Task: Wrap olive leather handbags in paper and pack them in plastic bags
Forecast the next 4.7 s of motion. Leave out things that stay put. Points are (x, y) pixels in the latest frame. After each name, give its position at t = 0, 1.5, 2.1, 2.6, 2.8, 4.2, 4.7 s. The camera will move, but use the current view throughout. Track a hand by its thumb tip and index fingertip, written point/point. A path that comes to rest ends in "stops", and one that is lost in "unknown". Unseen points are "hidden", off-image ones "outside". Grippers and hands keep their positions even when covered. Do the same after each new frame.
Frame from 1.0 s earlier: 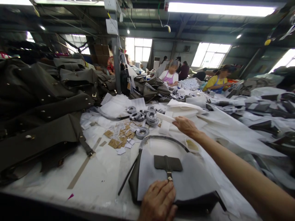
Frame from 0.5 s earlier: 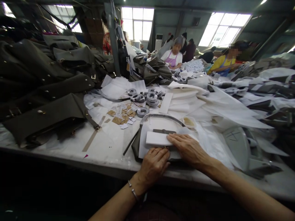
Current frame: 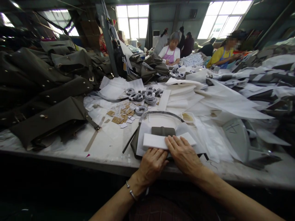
flat white foam pad: (168, 141) (163, 144) (165, 142) (158, 146) stops
left hand: (168, 160)/(169, 154) (163, 157)/(167, 148) (163, 153)/(168, 145) (156, 161)/(162, 150) stops
right hand: (174, 148)/(165, 139) (173, 157)/(167, 144) (172, 161)/(167, 142) (160, 168)/(159, 146) (160, 163)/(160, 145) unknown

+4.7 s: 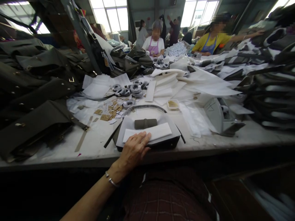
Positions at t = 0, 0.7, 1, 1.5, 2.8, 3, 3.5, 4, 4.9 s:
white foam tube: hidden (164, 166) (150, 153) hidden (136, 155) stops
left hand: (147, 147)/(150, 135) (144, 142)/(150, 135) (145, 140)/(148, 137) (146, 145)/(152, 136) (145, 142)/(153, 132) (144, 141)/(151, 132) (146, 144)/(151, 136) stops

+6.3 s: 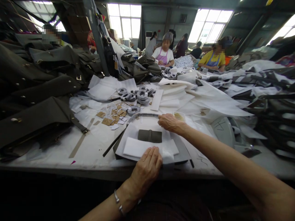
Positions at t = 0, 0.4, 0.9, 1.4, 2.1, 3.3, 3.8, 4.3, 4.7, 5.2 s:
olive leather handbag with paper cover: (150, 142) (150, 142) (150, 142) (150, 142) (147, 145) (148, 148) (146, 147) (146, 151) (146, 150) (146, 147)
flat white foam pad: (149, 149) (149, 149) (149, 149) (149, 149) (138, 147) (138, 147) (137, 146) (139, 147) (138, 146) (139, 144)
thin translucent paper strip: (167, 141) (169, 145) (169, 151) (167, 146) (159, 155) (157, 159) (157, 155) (156, 151) (155, 151) (160, 156)
left hand: (158, 163)/(161, 154) (159, 162)/(164, 152) (160, 162)/(168, 150) (161, 161)/(169, 152) (145, 161)/(153, 150) (142, 165)/(150, 155) (141, 163)/(149, 156) (143, 165)/(151, 157) (142, 164)/(150, 155) (145, 162)/(154, 153)
right hand: (162, 123)/(161, 126) (162, 131)/(161, 130) (166, 144)/(163, 143) (162, 133)/(164, 133) (167, 129)/(164, 123) (170, 126)/(168, 126) unknown

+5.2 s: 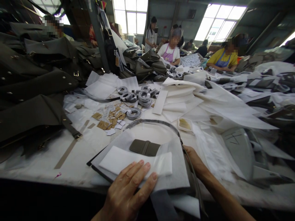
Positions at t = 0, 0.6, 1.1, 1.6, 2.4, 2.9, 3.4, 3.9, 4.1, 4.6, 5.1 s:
olive leather handbag with paper cover: (146, 161) (145, 164) (150, 174) (147, 178) stops
flat white foam pad: (136, 163) (139, 166) (145, 170) (146, 175) stops
thin translucent paper strip: (162, 175) (166, 168) (170, 177) (177, 183) (170, 176) (170, 179) (170, 179) (169, 184) (169, 186) (168, 193) (170, 193)
left hand: (143, 192)/(155, 179) (149, 179)/(161, 168) (153, 177)/(165, 168) (156, 183)/(167, 176) (160, 188)/(170, 175) (166, 190)/(169, 177) (164, 183)/(168, 177) (162, 183)/(169, 175) (163, 182)/(169, 174) (162, 182)/(170, 173) (163, 184)/(171, 172)
right hand: (172, 154)/(174, 160) (168, 185)/(167, 185) (161, 197)/(163, 200) (176, 178)/(168, 172) (173, 184)/(168, 169) (170, 184)/(169, 179) (174, 207)/(173, 196) (176, 209)/(168, 209) (176, 217)/(167, 220) outside outside

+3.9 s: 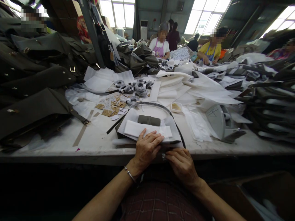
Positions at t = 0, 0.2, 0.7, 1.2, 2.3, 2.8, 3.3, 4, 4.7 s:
thin translucent paper strip: (165, 144) (165, 146) (165, 149) (166, 150) (165, 134) (165, 134) (164, 131) (164, 143) (164, 133)
left hand: (160, 145)/(165, 138) (160, 144)/(165, 137) (160, 144)/(165, 136) (161, 146)/(166, 136) (163, 137)/(164, 129) (161, 135)/(164, 133) stops
right hand: (171, 157)/(165, 158) (171, 162)/(164, 164) (168, 167)/(163, 171) (166, 170)/(166, 174) (167, 133)/(165, 134) (168, 142)/(168, 138) (169, 154)/(163, 149) (167, 155)/(161, 159) (166, 133)/(164, 135)

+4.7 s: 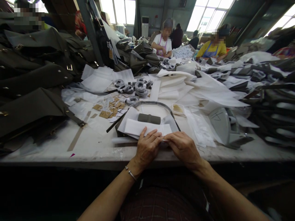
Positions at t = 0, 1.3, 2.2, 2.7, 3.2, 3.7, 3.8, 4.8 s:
thin translucent paper strip: (165, 139) (162, 132) (163, 132) (163, 132) (163, 131) (164, 131) (163, 131) (162, 134)
left hand: (160, 142)/(165, 139) (165, 152)/(167, 140) (169, 156)/(169, 139) (168, 155)/(169, 139) (168, 155)/(169, 139) (168, 156)/(170, 139) (167, 157)/(170, 139) (165, 157)/(171, 140)
right hand: (167, 139)/(164, 141) (163, 133)/(164, 133) unknown

